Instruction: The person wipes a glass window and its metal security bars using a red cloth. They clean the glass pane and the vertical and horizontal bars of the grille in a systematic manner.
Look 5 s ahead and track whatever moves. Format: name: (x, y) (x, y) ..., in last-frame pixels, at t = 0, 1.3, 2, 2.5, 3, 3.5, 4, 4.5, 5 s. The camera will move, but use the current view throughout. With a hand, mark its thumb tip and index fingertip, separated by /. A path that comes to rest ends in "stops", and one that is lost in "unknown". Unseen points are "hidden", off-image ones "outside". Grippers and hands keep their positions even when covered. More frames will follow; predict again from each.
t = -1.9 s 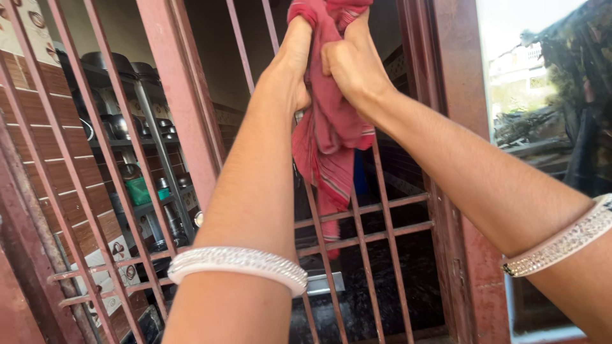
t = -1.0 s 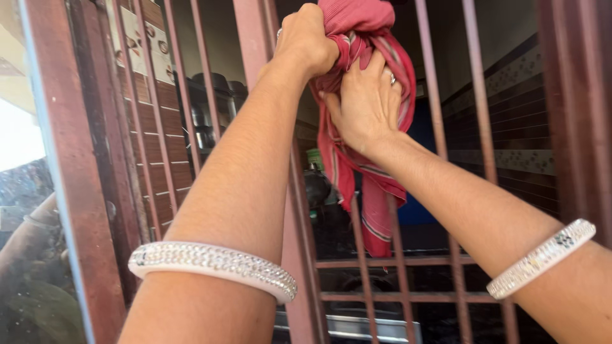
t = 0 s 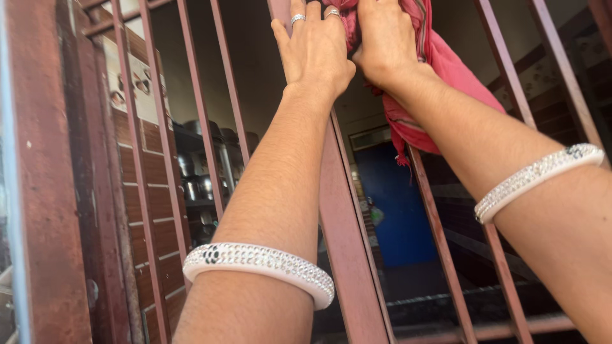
red cloth: (426, 81) (324, 78) (300, 38) outside (280, 30) (307, 124) (338, 99) (367, 1) (371, 15)
left hand: (338, 64)/(331, 21) (272, 77)/(277, 68) (246, 33)/(249, 28) (257, 4)/outside (248, 73)/(235, 59) (259, 149)/(251, 117) (288, 129)/(281, 47) (300, 23)/outside (325, 5)/outside
right hand: (364, 45)/(367, 9) (291, 128)/(313, 81) (289, 85)/(293, 27) (279, 31)/outside (271, 75)/(274, 42) (274, 181)/(276, 132) (305, 151)/(297, 98) (335, 27)/outside (341, 18)/outside

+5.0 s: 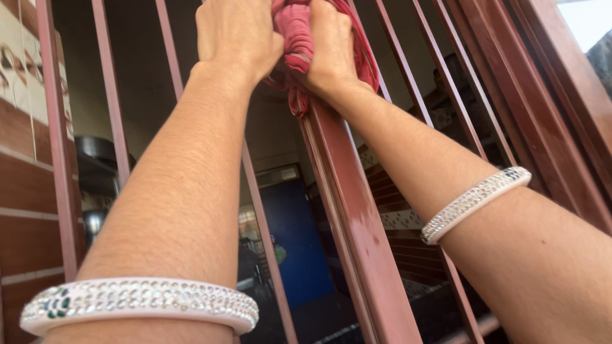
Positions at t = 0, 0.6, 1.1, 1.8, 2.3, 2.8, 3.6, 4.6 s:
red cloth: (311, 46) (338, 82) (314, 133) (298, 141) (309, 203) (272, 214) (262, 195) (316, 190)
left hand: (268, 27)/(272, 13) (281, 86)/(279, 52) (259, 160)/(271, 132) (264, 163)/(256, 98) (257, 157)/(251, 109) (241, 179)/(237, 147) (226, 135)/(214, 122) (267, 201)/(259, 149)
right hand: (283, 43)/(309, 20) (312, 101)/(306, 68) (273, 181)/(273, 172) (268, 159)/(267, 108) (274, 201)/(270, 166) (224, 220)/(248, 151) (210, 169)/(221, 132) (296, 205)/(278, 139)

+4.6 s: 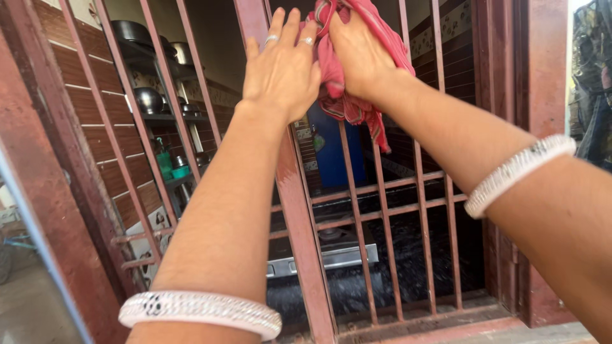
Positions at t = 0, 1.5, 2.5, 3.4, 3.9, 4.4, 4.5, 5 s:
red cloth: (354, 67) (388, 73) (392, 109) (426, 47) (442, 22) (436, 41) (431, 59) (442, 77)
left hand: (315, 70)/(310, 24) (361, 55)/(356, 8) (366, 96)/(357, 56) (386, 40)/(383, 10) outside (385, 16)/outside (389, 37)/(388, 0) (390, 61)/(403, 3)
right hand: (337, 79)/(326, 17) (353, 48)/(357, 25) (386, 40)/(379, 65) (400, 65)/(431, 11) outside (393, 23)/outside (392, 44)/(399, 15) (406, 79)/(405, 36)

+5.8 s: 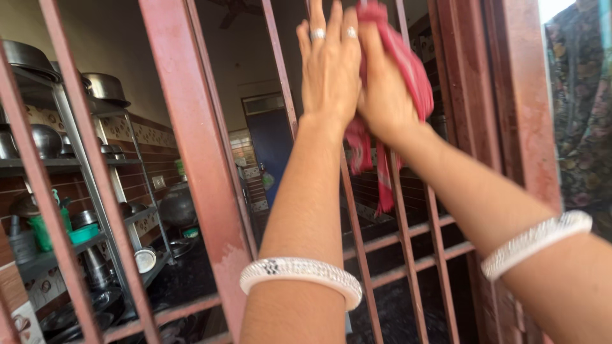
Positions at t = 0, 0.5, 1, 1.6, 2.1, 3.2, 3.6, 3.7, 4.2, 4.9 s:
red cloth: (392, 86) (427, 102) (420, 87) (416, 119) (435, 171) (455, 232) (444, 175) (439, 146) (453, 192) (575, 107)
left hand: (342, 61)/(350, 10) (389, 68)/(398, 8) (379, 16)/outside (384, 53)/(387, 13) (406, 115)/(406, 76) (443, 232)/(425, 134) (406, 152)/(436, 62) (389, 120)/(420, 49) (427, 225)/(390, 142) (499, 74)/(497, 23)
right hand: (344, 71)/(360, 18) (407, 74)/(439, 30) (396, 13)/outside (388, 44)/(416, 15) (406, 106)/(434, 86) (426, 160)/(449, 152) (427, 94)/(447, 78) (414, 91)/(432, 53) (414, 171)/(408, 125) (549, 53)/outside

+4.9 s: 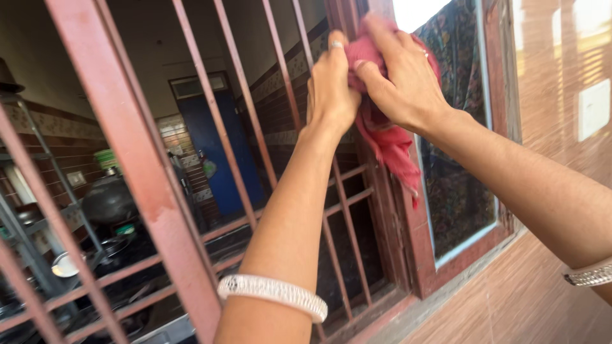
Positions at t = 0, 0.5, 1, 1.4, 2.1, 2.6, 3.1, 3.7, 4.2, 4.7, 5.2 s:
red cloth: (387, 100) (388, 96) (391, 79) (385, 10) (380, 20) (387, 26) outside outside outside outside outside
left hand: (351, 77)/(343, 43) (340, 104)/(338, 48) (335, 86)/(332, 33) outside outside (343, 14)/outside outside outside outside outside outside
right hand: (362, 68)/(376, 26) (353, 104)/(354, 48) (368, 66)/(348, 46) outside (335, 19)/outside (362, 25)/outside outside outside outside outside outside

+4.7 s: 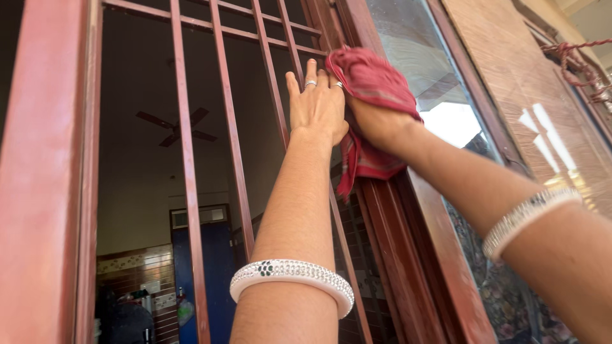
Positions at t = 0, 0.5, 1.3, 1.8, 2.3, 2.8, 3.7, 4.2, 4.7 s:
red cloth: (373, 105) (365, 103) (390, 176) (380, 149) (393, 189) (413, 249) (401, 181) (440, 276) (448, 255)
left hand: (337, 123)/(329, 75) (320, 116)/(316, 70) (331, 169)/(331, 153) (347, 172)/(335, 118) (350, 206)/(348, 172) (352, 245)/(353, 239) (357, 204)/(358, 189) (380, 305)/(373, 251) (418, 234)/(396, 183)
right hand: (343, 92)/(335, 65) (329, 117)/(323, 83) (368, 186)/(358, 183) (338, 176)/(329, 138) (365, 217)/(359, 182) (402, 277)/(393, 258) (370, 202)/(364, 173) (411, 272)/(395, 252) (412, 199)/(407, 208)

